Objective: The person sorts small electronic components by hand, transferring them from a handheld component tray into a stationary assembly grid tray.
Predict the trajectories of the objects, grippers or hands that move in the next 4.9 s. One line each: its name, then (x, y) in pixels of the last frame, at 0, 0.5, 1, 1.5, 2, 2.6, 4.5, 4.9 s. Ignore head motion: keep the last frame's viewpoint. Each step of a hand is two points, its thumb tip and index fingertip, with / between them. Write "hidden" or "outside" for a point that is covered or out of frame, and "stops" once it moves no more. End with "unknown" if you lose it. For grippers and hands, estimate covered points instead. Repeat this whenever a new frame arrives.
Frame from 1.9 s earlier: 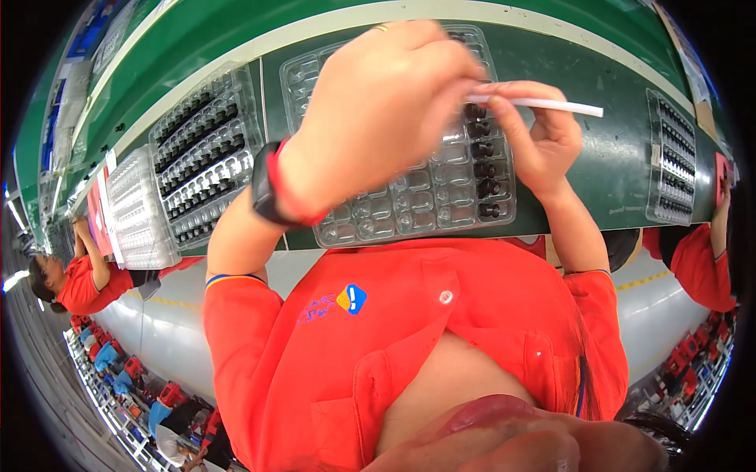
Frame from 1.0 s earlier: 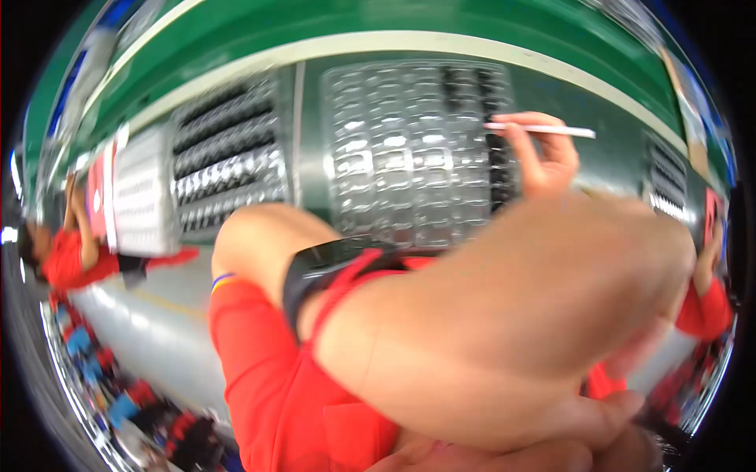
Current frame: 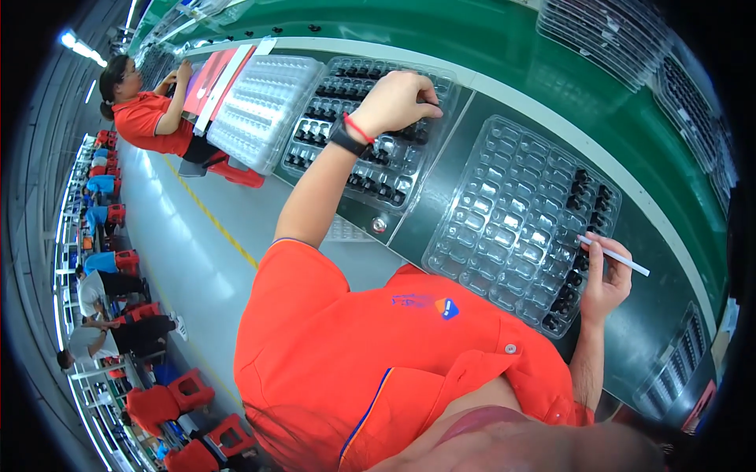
white plastic stick: (609, 261) (602, 263) (571, 274) (573, 276) (572, 277) (573, 277) (572, 267) (577, 282)
small black component: (432, 106) (553, 243) (540, 237) (540, 241) (539, 244) (538, 246) (537, 240) (562, 209)
left hand: (440, 111)/(433, 99) (542, 250)/(552, 238) (539, 248)/(545, 231) (539, 252)/(544, 234) (538, 253)/(541, 237) (532, 253)/(540, 238) (533, 251)/(538, 235) (557, 215)/(576, 203)

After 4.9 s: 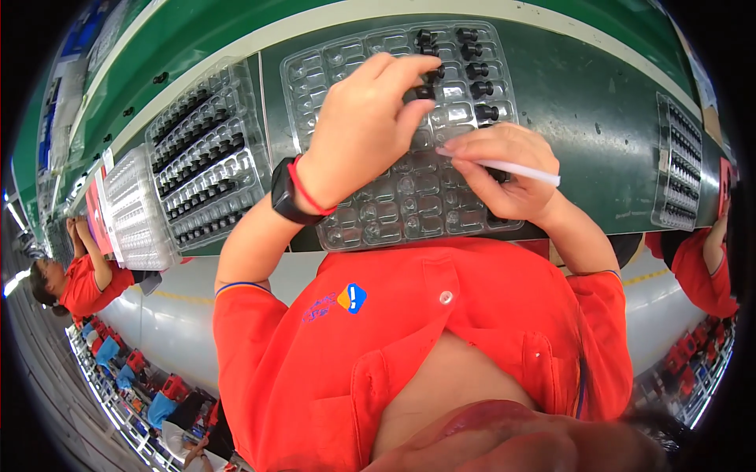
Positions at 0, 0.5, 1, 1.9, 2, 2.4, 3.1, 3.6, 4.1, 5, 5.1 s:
white plastic stick: (499, 165) (502, 159) (497, 158) (489, 140) (487, 139) (483, 144) (488, 142) (490, 140) (554, 114) (545, 119) (546, 121)
small black component: (422, 93) (439, 95) stops
small black component: hidden hidden (223, 114) (424, 141) (424, 140) (424, 142) (424, 139) (422, 139) (420, 121) (451, 112) (450, 114)
left hand: (423, 103)/(434, 75) (429, 104)/(424, 95) (229, 106)/(215, 102) (427, 152)/(424, 132) (428, 152)/(424, 132) (428, 152)/(424, 134) (426, 149)/(427, 131) (421, 149)/(424, 131) (419, 132)/(422, 101) (445, 124)/(444, 111) (448, 129)/(444, 114)
right hand: (463, 155)/(462, 150) (464, 152)/(464, 146) (460, 152)/(459, 147) (456, 142)/(451, 130) (454, 143)/(449, 131) (452, 147)/(445, 136) (454, 144)/(448, 134) (458, 142)/(452, 132) (512, 111)/(514, 97) (507, 116)/(505, 103) (507, 116)/(504, 103)

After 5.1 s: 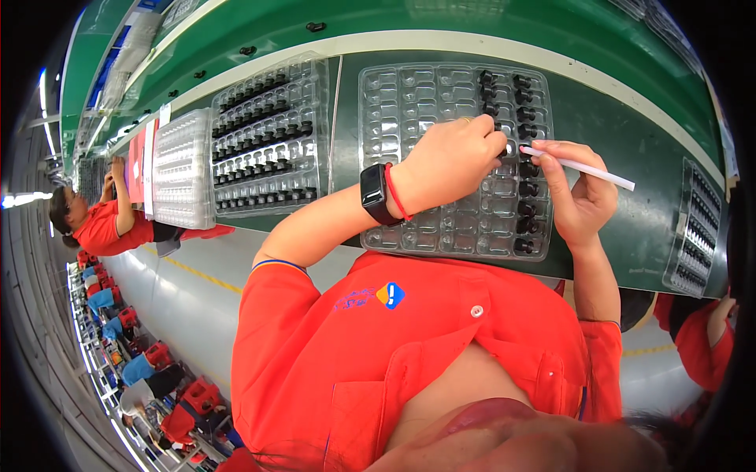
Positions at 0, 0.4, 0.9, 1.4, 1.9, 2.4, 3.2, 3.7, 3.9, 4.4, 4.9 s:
white plastic stick: (579, 166) (577, 163) (579, 167) (541, 173) (528, 179) (523, 183) (569, 134) (578, 140) stops
small black component: (315, 26) (348, 24) (388, 24) (483, 162) (481, 163) (478, 164) (487, 166) stops
small black component: (247, 51) (247, 51) (247, 51) (247, 51) (247, 51) (247, 51) (247, 51) (247, 51) (247, 51) (247, 51) (325, 24)
left hand: (495, 162)/(494, 148) (375, 29)/(377, 13) (388, 35)/(391, 20) (481, 176)/(481, 157) (482, 176)/(479, 160) (480, 177)/(477, 163) (491, 177)/(500, 168) (494, 155)/(491, 143) (492, 142)/(489, 134) (468, 117)/(465, 101) (319, 28)/(323, 15)
right hand: (547, 157)/(547, 145) (546, 155)/(548, 143) (549, 157)/(549, 146) (513, 169)/(511, 160) (501, 173)/(500, 164) (499, 175)/(496, 165) (541, 141)/(540, 128) (547, 144)/(547, 131) stops

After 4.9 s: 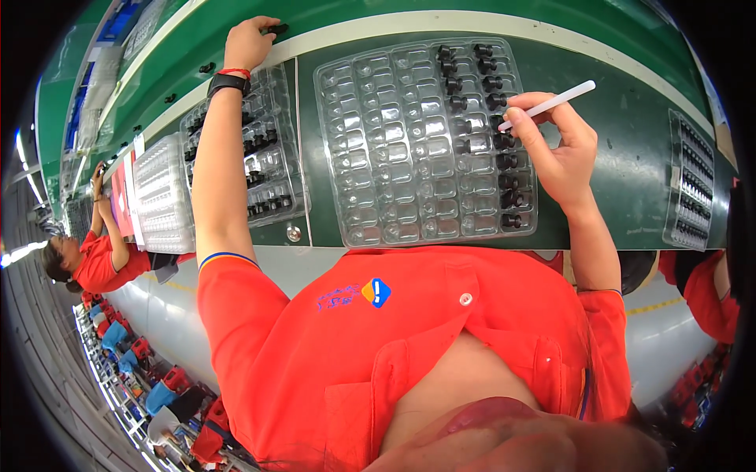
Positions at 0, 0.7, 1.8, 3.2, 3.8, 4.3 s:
white plastic stick: (547, 105) (515, 145) (501, 163) (541, 125) (548, 133) (549, 128)
small black component: (275, 28) (444, 145) (445, 150) (443, 147) hidden hidden
small black component: (207, 67) (207, 67) (207, 67) (207, 67) (207, 67) (256, 62)
left hand: (273, 33)/(275, 19) (448, 162)/(447, 142) (455, 164)/(448, 148) (446, 159)/(445, 140) (462, 178)/(465, 173) (475, 173)/(466, 161)
right hand: (517, 112)/(515, 99) (481, 147)/(478, 136) (471, 160)/(465, 151) (508, 127)/(503, 115) (513, 128)/(509, 116) (515, 126)/(511, 112)

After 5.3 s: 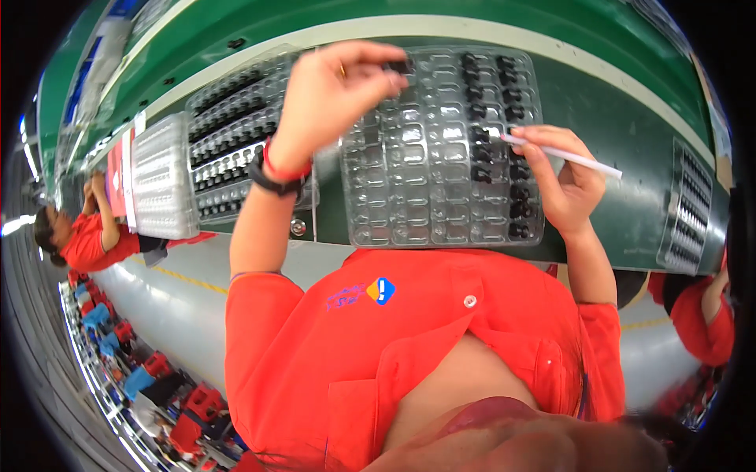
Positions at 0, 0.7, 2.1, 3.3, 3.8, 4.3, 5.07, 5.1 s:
white plastic stick: (562, 155) (516, 170) hidden hidden (559, 143) (560, 147) (559, 158) (559, 162)
small black component: (398, 67) (458, 149) (458, 157) (454, 150) hidden hidden (482, 194) (482, 194)
small black component: (236, 42) (236, 42) (236, 42) (236, 42) (236, 42) (304, 31) (383, 30) (400, 49)
left hand: (392, 76)/(397, 54) (456, 164)/(455, 145) (455, 169)/(458, 153) (448, 161)/(455, 140) (471, 206)/(483, 176) (472, 197)/(475, 187) (382, 37)/(387, 21) (396, 56)/(401, 39)
right hand: (530, 146)/(529, 131) (486, 167)/(486, 156) unknown

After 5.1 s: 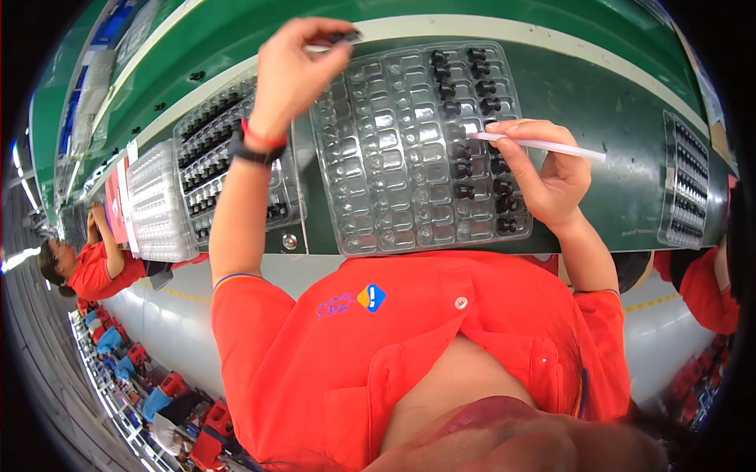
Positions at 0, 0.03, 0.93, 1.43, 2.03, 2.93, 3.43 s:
white plastic stick: (540, 144) (541, 148) (505, 164) (487, 172) (529, 139) (531, 133) (543, 135)
small black component: (344, 38) (361, 55) (434, 167) (434, 170) (432, 160) (456, 193) (467, 211)
left hand: (346, 45)/(349, 27) (362, 63)/(365, 43) (439, 178)/(435, 162) (439, 180)/(439, 164) (434, 170)/(435, 153) (459, 225)/(476, 212) (373, 89)/(371, 72)

